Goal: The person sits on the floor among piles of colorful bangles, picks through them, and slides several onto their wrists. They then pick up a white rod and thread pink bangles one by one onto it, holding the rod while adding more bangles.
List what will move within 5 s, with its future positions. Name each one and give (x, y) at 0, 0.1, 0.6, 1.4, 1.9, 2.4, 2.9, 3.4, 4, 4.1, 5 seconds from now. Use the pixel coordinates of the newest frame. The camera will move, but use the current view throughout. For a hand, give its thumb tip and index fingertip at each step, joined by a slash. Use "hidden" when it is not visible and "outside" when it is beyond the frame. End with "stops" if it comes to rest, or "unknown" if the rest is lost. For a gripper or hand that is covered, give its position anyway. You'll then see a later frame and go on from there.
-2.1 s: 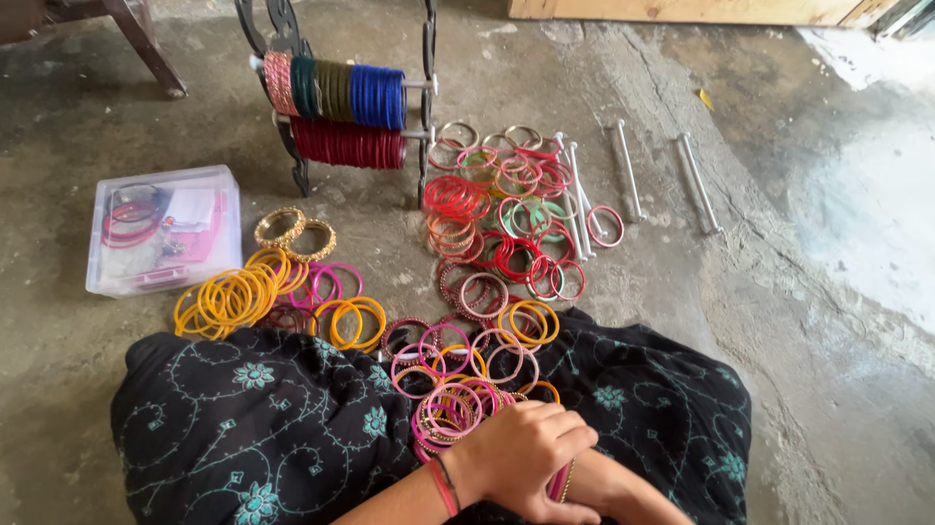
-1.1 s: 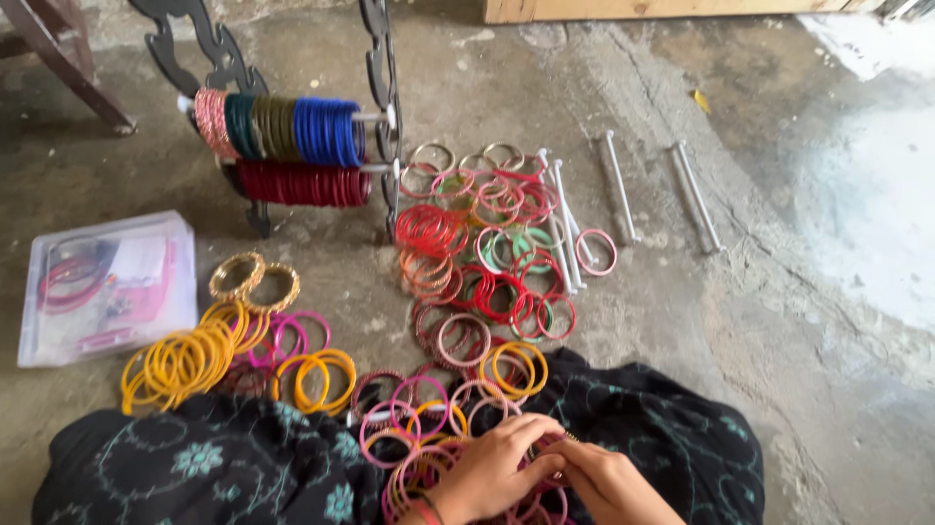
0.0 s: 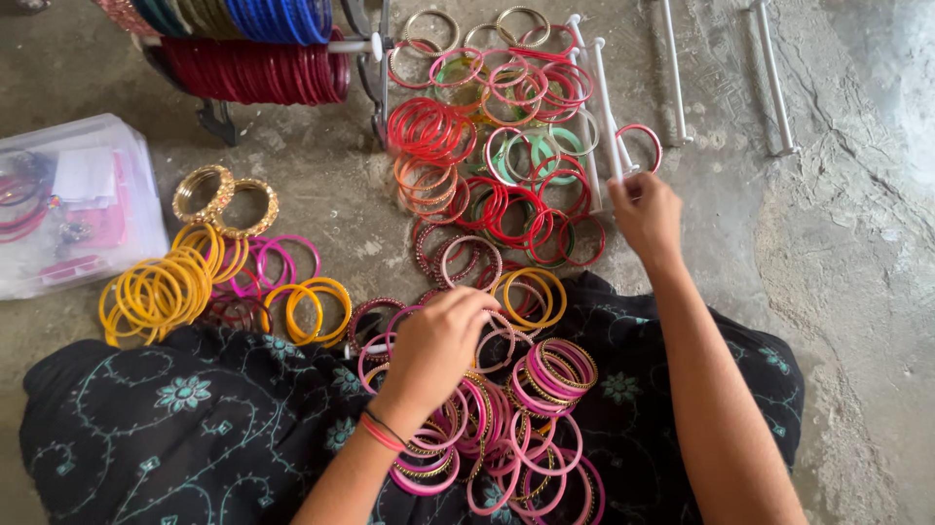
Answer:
white rod: (609, 117) (623, 120) (682, 284) (569, 329) (555, 277) (550, 289) (522, 307) (559, 272) (551, 278) (550, 276) (507, 324)
magenta bangle: (431, 342) (432, 342) (435, 345) (494, 317) (554, 276) (587, 268) (576, 306) (619, 278) (617, 299) (617, 298) (589, 312)
magenta bangle: hidden hidden hidden hidden hidden (456, 373) (489, 334) (607, 287) (614, 300) (614, 299) hidden
left hand: (485, 310)/(491, 304) (465, 305)/(471, 297) (423, 328)/(415, 314) (486, 332)/(482, 316) (459, 395)/(463, 380) (443, 383)/(438, 370) (479, 359)/(472, 347) (412, 457)/(404, 439) (419, 445)/(418, 438) (422, 431)/(419, 427) (387, 360)/(384, 355)
right hand: (613, 179)/(623, 186) (648, 173)/(649, 181) (817, 263)/(782, 278) (669, 293)/(647, 297) (659, 280)/(639, 285) (659, 282)/(639, 287) (632, 284)/(612, 291) (656, 279)/(639, 287) (655, 280)/(639, 291) (655, 280)/(640, 291) (625, 291)/(606, 304)

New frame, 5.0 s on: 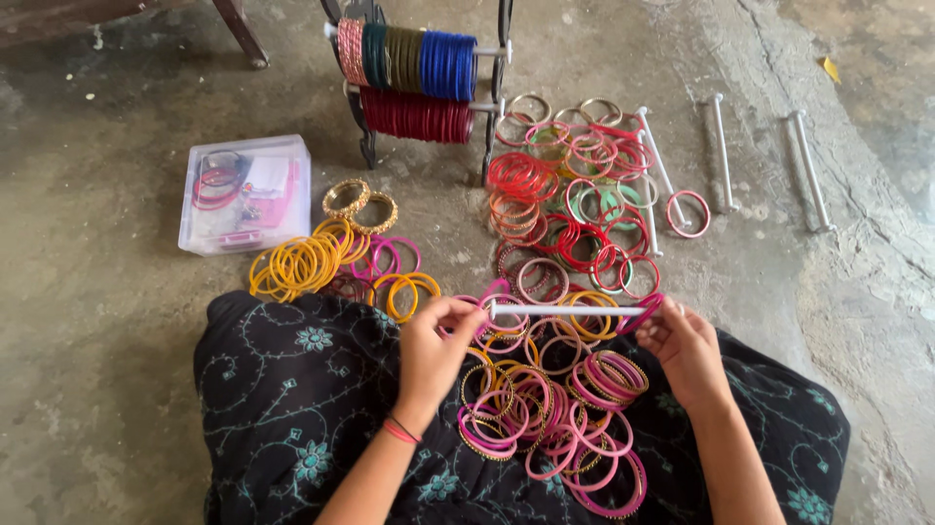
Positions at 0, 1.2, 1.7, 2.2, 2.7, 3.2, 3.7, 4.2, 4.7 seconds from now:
white rod: (573, 309) (587, 302) (581, 299) (580, 303) (581, 299) (581, 297) (587, 291) (594, 296) (594, 277)
bunch of magenta bangles: (384, 260) (384, 260) (386, 257) (380, 253) (405, 248) (470, 273) (508, 281) (561, 297) (596, 284)
left hand: (481, 314)/(477, 312) (376, 270)/(365, 266) (384, 258)/(365, 262) (396, 263)/(386, 262) (407, 249)/(396, 259) (475, 270)/(482, 259) (509, 288)/(520, 271) (518, 288)/(536, 285) (575, 382)/(583, 379)

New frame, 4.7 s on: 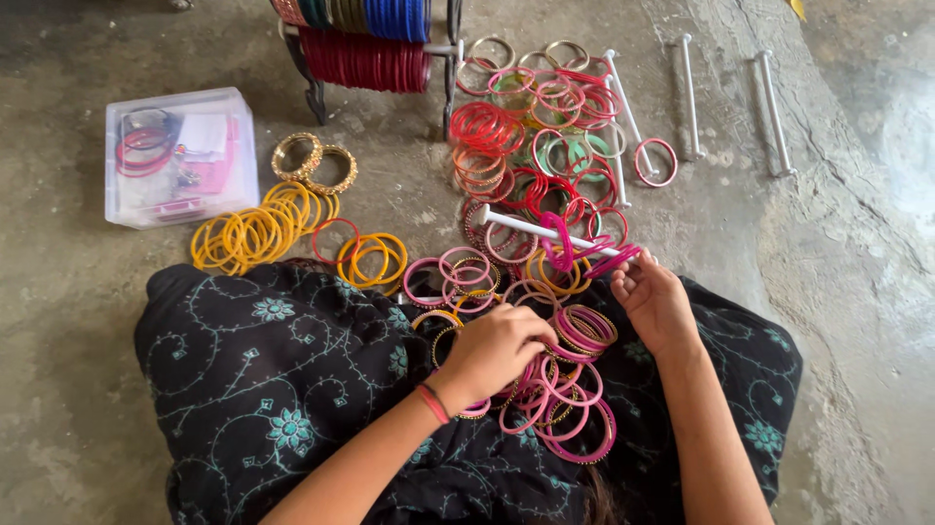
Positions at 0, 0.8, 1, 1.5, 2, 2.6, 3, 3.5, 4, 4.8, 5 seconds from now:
white rod: (558, 236) (557, 237) (556, 238) (554, 239) (556, 237) (556, 232) (534, 245) (539, 238) stops
bunch of magenta bangles: (560, 244) (600, 261) (601, 262) (600, 261) (600, 260) (602, 256) (586, 260) (593, 257) stops
magenta bangle: hidden hidden hidden hidden hidden (495, 254) (515, 245) hidden hidden hidden hidden
left hand: (539, 347)/(547, 343) (551, 362)/(556, 352) (536, 360)/(532, 347) (544, 351)/(547, 342) (538, 368)/(539, 360) (460, 257)/(441, 252) (495, 263)/(475, 262) (555, 339)/(557, 324) (557, 328)/(561, 319) (563, 334)/(574, 332) (559, 333)/(571, 331)

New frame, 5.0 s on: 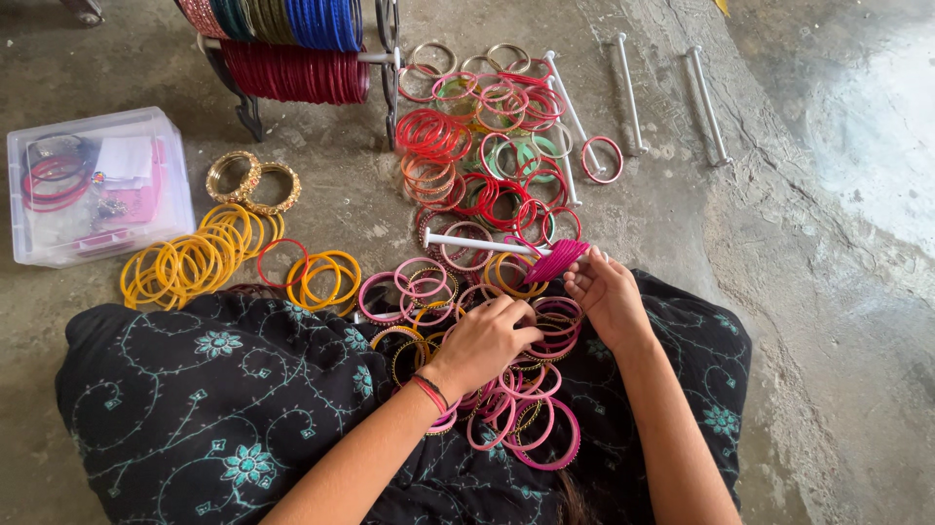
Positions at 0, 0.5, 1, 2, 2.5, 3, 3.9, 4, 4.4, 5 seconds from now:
white rod: (501, 246) (501, 247) (502, 247) (499, 255) (513, 248) (513, 245) (508, 253) (518, 244) (523, 233) (521, 236)
magenta bangle: hidden (500, 318) (491, 294) (460, 260) hidden hidden hidden hidden hidden hidden
magenta bangle: hidden hidden hidden hidden hidden hidden (491, 246) (511, 232) hidden hidden
left hand: (521, 341)/(533, 338) (484, 302)/(482, 296) (473, 313)/(474, 303) (455, 275)/(450, 268) (470, 331)/(474, 322) (419, 426)/(421, 418) (447, 318)/(449, 307) (454, 352)/(456, 343) (486, 401)/(468, 393) (432, 340)/(425, 328)

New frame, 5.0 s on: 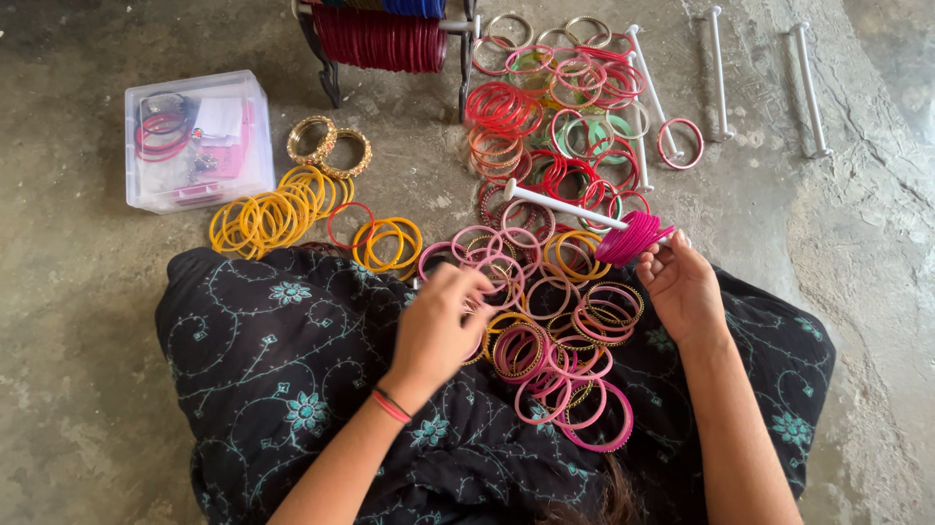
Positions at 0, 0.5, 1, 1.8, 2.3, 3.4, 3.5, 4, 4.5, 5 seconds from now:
white rod: (584, 213) (584, 215) (579, 217) (555, 242) (590, 209) (576, 218) (572, 227) (562, 235) (572, 226) (569, 225)
bunch of magenta bangles: (633, 239) (631, 240) (630, 240) (612, 250) (636, 236) (631, 239) (626, 241) (616, 248) (625, 243) (624, 242)
magenta bangle: hidden (535, 351) (528, 349) (553, 254) hidden hidden hidden hidden hidden hidden
magenta bangle: hidden hidden hidden hidden hidden (475, 302) (439, 242) hidden hidden hidden
left hand: (489, 307)/(483, 295) (531, 358)/(527, 353) (510, 353)/(503, 350) (534, 282)/(530, 272) (550, 403)/(558, 367) (467, 284)/(467, 283) (450, 262)/(449, 262) (526, 283)/(525, 272) (561, 385)/(558, 366) (549, 372)/(543, 368)
right hand: (680, 232)/(663, 239) (680, 232)/(662, 240) (680, 231)/(662, 239) (659, 237)/(641, 246) (683, 231)/(669, 236) (679, 231)/(662, 239) (676, 232)/(658, 240) (666, 234)/(650, 243) (675, 232)/(657, 240) (674, 232)/(656, 240)

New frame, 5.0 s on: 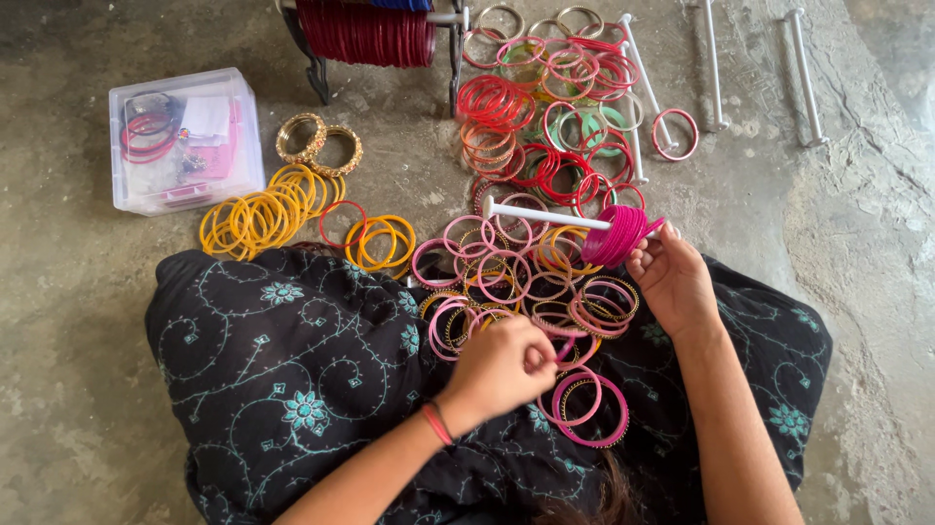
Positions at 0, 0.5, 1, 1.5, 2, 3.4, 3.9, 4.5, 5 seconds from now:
white rod: (565, 219) (557, 226) (566, 222) (571, 215) (569, 221) (527, 247) (532, 252) (592, 187) (593, 187)
bunch of magenta bangles: (621, 235) (615, 238) (618, 240) (625, 234) (624, 235) (587, 255) (595, 269) (640, 244) (639, 243)
magenta bangle: (562, 351) (453, 237) hidden hidden hidden hidden hidden hidden hidden
magenta bangle: hidden hidden hidden (594, 394) (442, 241) hidden hidden hidden hidden
light pink bangle: hidden hidden hidden hidden (557, 386) (557, 386) (557, 386) (563, 388) (519, 297)
left hand: (547, 368)/(540, 365) (441, 251)/(443, 248) (574, 356)/(567, 348) (591, 439)/(578, 424) (457, 262)/(449, 274) (451, 254)/(454, 238) (461, 248)/(464, 242) (572, 421)/(558, 407) (502, 304)/(512, 304)
right hand: (671, 224)/(653, 232) (664, 224)/(647, 232) (668, 226)/(651, 234) (674, 223)/(656, 229) (674, 224)/(657, 230) (627, 236)/(611, 252) (634, 229)/(617, 265) (683, 223)/(656, 246) (681, 222)/(660, 251)

